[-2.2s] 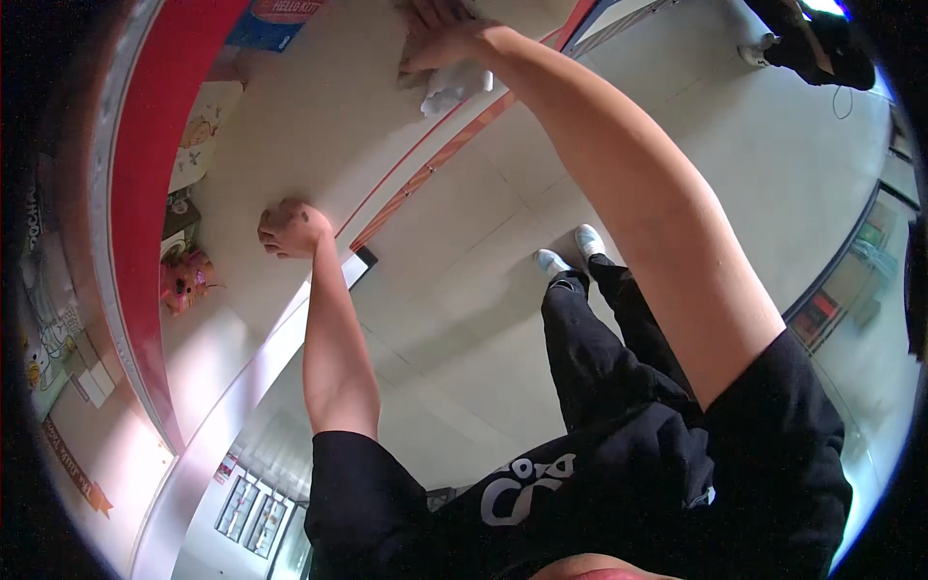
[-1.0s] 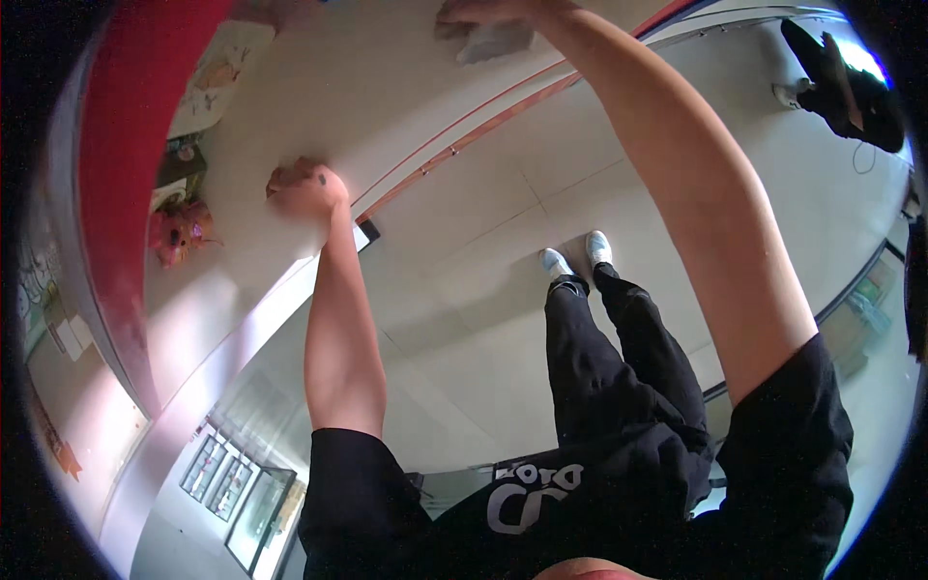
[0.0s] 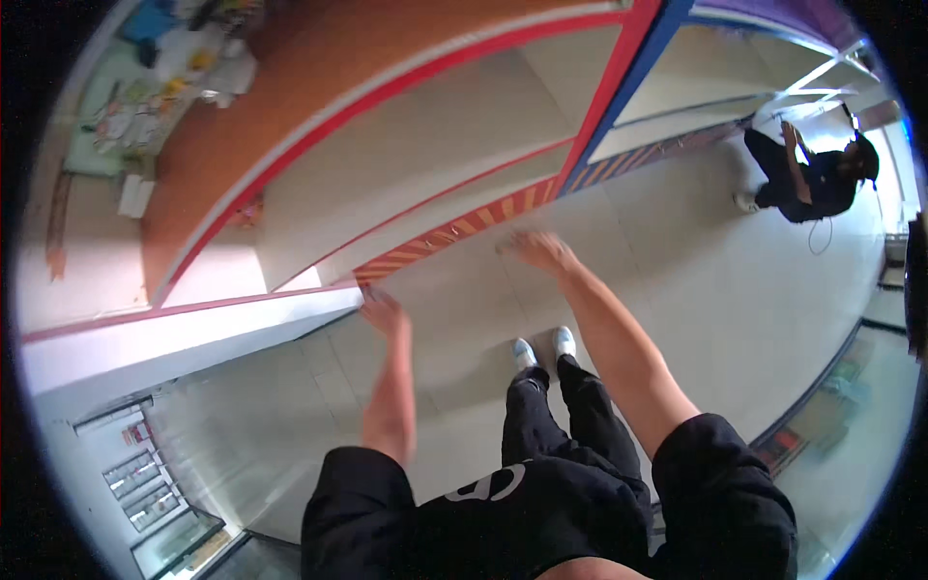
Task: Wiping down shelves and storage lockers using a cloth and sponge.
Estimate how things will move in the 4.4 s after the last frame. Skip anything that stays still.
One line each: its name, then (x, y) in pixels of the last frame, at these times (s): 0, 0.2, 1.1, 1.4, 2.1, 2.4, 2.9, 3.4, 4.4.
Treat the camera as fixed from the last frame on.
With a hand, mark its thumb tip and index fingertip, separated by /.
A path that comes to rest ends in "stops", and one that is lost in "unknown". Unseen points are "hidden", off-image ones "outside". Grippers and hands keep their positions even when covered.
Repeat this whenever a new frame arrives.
gray cleaning cloth: (519, 244) (595, 338) (488, 124) outside (368, 56) (362, 53) (230, 178) (175, 242) (393, 55)
left hand: (385, 296)/(371, 291) (391, 315)/(378, 308) (435, 310)/(443, 300) (483, 406)/(481, 397) (443, 406)/(451, 403) (418, 376)/(426, 375) (375, 363)/(385, 367) (347, 387)/(355, 386) (373, 314)/(381, 315)
right hand: (513, 247)/(505, 235) (604, 345)/(604, 332) (568, 144)/(551, 153) outside (334, 63)/(334, 26) (334, 66)/(340, 17) (223, 212)/(211, 160) (163, 281)/(159, 248) (357, 79)/(355, 34)

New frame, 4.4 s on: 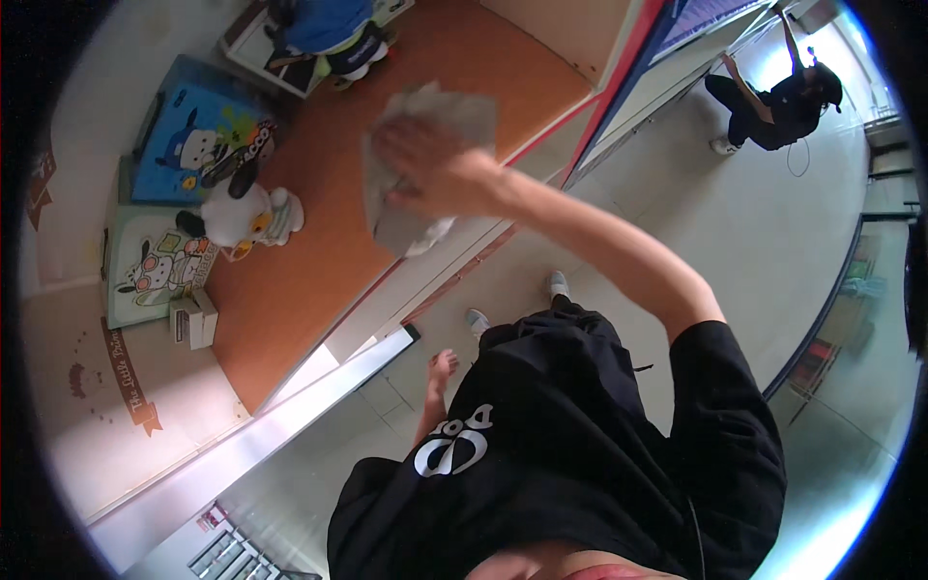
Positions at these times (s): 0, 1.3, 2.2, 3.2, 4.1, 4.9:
gray cleaning cloth: (428, 162) (423, 165) (255, 359) (322, 301) (397, 171) (395, 170)
white dog figurine with glasses: (246, 215) (246, 215) (246, 215) (246, 215) (242, 214) (283, 195)
left hand: (438, 355)/(444, 353) (468, 123)/(455, 109) (247, 363)/(244, 354) (337, 277)/(310, 265) (297, 215)/(256, 225) (324, 226)/(280, 216)
right hand: (404, 190)/(386, 148) (407, 179)/(414, 138) (249, 349)/(250, 348) (300, 305)/(296, 266) (371, 188)/(352, 149) (381, 185)/(362, 157)

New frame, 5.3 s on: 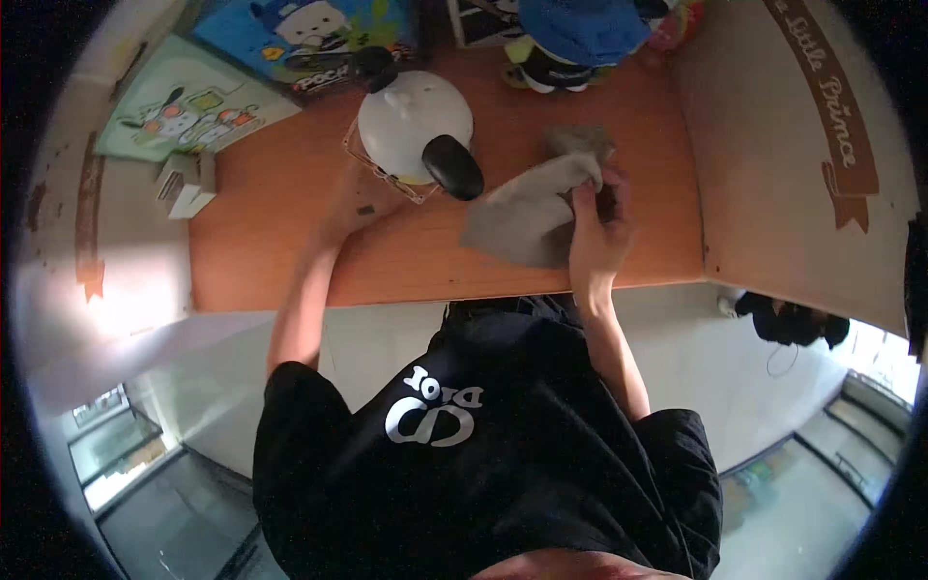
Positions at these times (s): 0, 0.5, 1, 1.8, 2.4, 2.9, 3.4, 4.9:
gray cleaning cloth: (539, 206) (520, 216) (510, 220) (492, 216) (499, 219) (496, 218) (493, 216) (550, 212)
white dog figurine with glasses: (415, 130) (476, 127) (472, 128) (451, 128) (451, 128) (450, 127) (452, 126) (458, 126)
left hand: (420, 190)/(392, 114) (454, 181)/(436, 107) (434, 163)/(434, 106) (416, 144)/(429, 95) (407, 148)/(420, 103) (410, 142)/(421, 97) (409, 142)/(421, 102) (410, 148)/(422, 113)
right hand: (566, 195)/(574, 173) (547, 198)/(564, 175) (519, 211)/(533, 180) (493, 219)/(505, 189) (501, 225)/(503, 198) (495, 230)/(502, 209) (493, 226)/(503, 206) (584, 212)/(594, 187)

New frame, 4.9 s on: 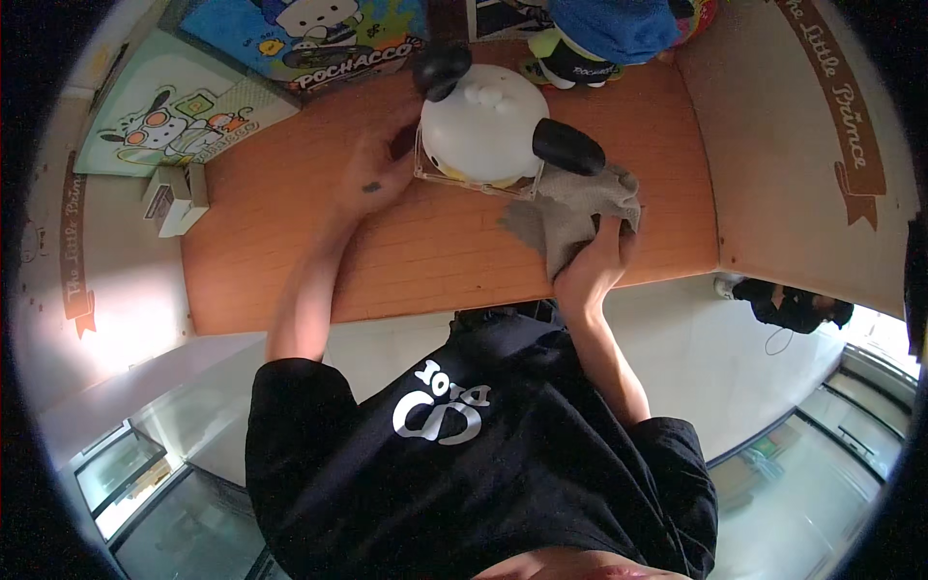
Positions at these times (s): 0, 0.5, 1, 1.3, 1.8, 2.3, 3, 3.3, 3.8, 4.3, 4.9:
gray cleaning cloth: (571, 210) (571, 210) (569, 207) (569, 207) (566, 208) (568, 208) (564, 209) (565, 207) (546, 206) (586, 139) (575, 185)
left hand: (426, 149)/(438, 110) (424, 141)/(436, 110) (414, 123)/(421, 96) (424, 145)/(431, 115) (416, 143)/(426, 117) (418, 143)/(428, 114) (418, 146)/(422, 118) (419, 141)/(424, 114) (418, 136)/(431, 109) (425, 140)/(437, 113) (426, 138)/(440, 111)
right hand: (606, 210)/(614, 184) (610, 205)/(608, 185) (608, 203)/(606, 180) (607, 201)/(603, 179) (600, 202)/(602, 180) (600, 202)/(603, 180) (597, 199)/(600, 177) (600, 200)/(601, 177) (544, 207)/(548, 165) (609, 176)/(587, 104) (597, 212)/(584, 139)

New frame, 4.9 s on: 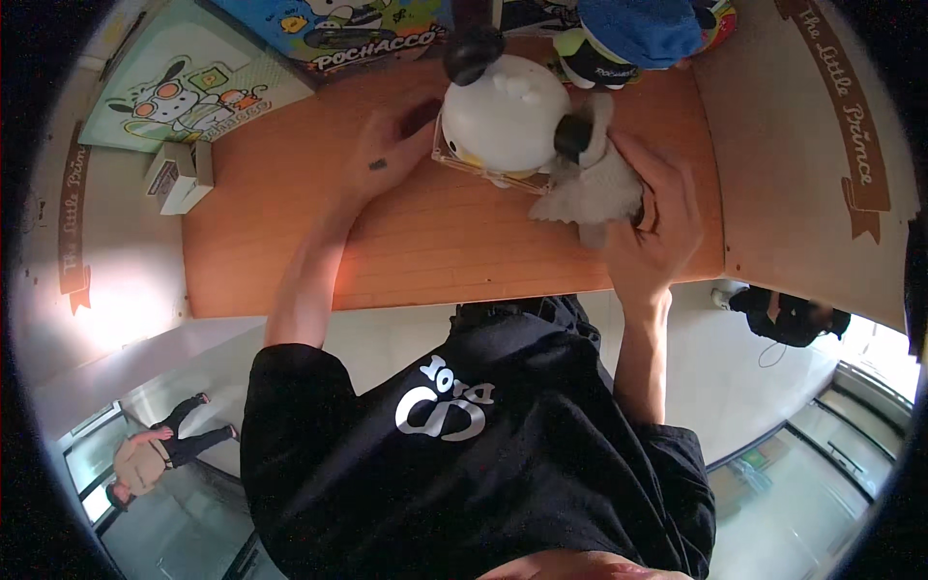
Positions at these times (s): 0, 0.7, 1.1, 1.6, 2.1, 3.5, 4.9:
gray cleaning cloth: (594, 184) (584, 175) (625, 193) (594, 162) (625, 184) (588, 165) (607, 139)
white dog figurine with glasses: (503, 115) (507, 115) (512, 115) (508, 113) (508, 110) (503, 117) (480, 114)
left hand: (445, 128)/(461, 102) (444, 129)/(459, 103) (446, 129)/(459, 102) (445, 126)/(458, 106) (449, 129)/(462, 105) (445, 132)/(457, 109) (425, 127)/(432, 111)
right hand: (613, 213)/(607, 139) (602, 199)/(595, 130) (661, 204)/(676, 157) (609, 188)/(593, 114) (657, 194)/(665, 139) (580, 168)/(576, 144) (594, 171)/(617, 130)

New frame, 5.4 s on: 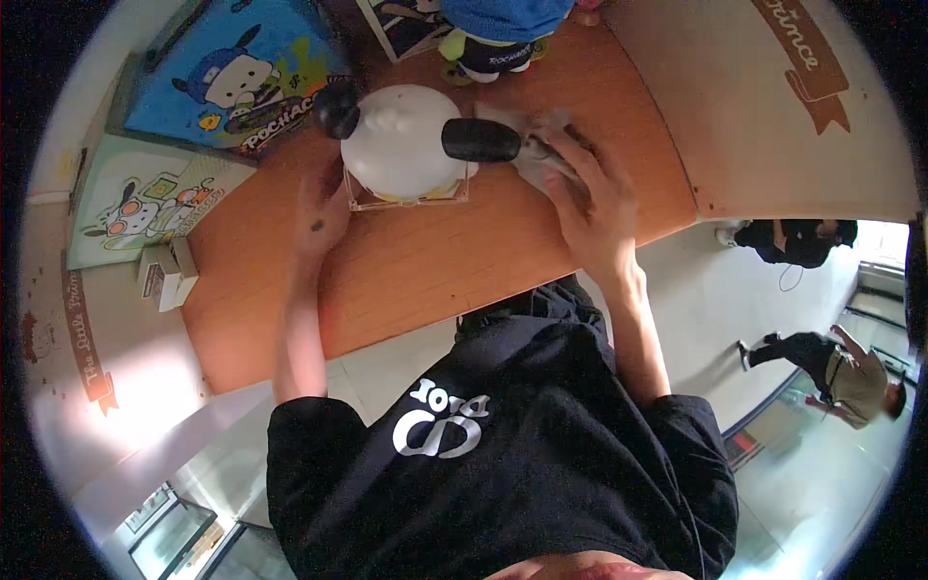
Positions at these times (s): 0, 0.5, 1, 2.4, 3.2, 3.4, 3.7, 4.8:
gray cleaning cloth: (539, 151) (576, 161) (593, 147) (535, 79) (541, 73) (544, 86) (568, 150) (551, 36)
white dog figurine with glasses: (406, 142) (389, 145) (371, 131) (342, 109) (335, 111) (346, 110) (350, 110) (343, 121)
left hand: (354, 167)/(360, 147) (373, 206)/(360, 161) (400, 183)/(365, 166) (376, 160)/(357, 143) (365, 162)/(342, 154) (385, 159)/(365, 149) (389, 159)/(369, 143) (366, 153)/(339, 126)
right hand: (547, 178)/(543, 148) (606, 198)/(606, 173) (618, 195)/(627, 162) (544, 106)/(552, 89) (556, 105)/(560, 90) (565, 111)/(572, 89) (588, 196)/(596, 169) (554, 47)/(568, 30)

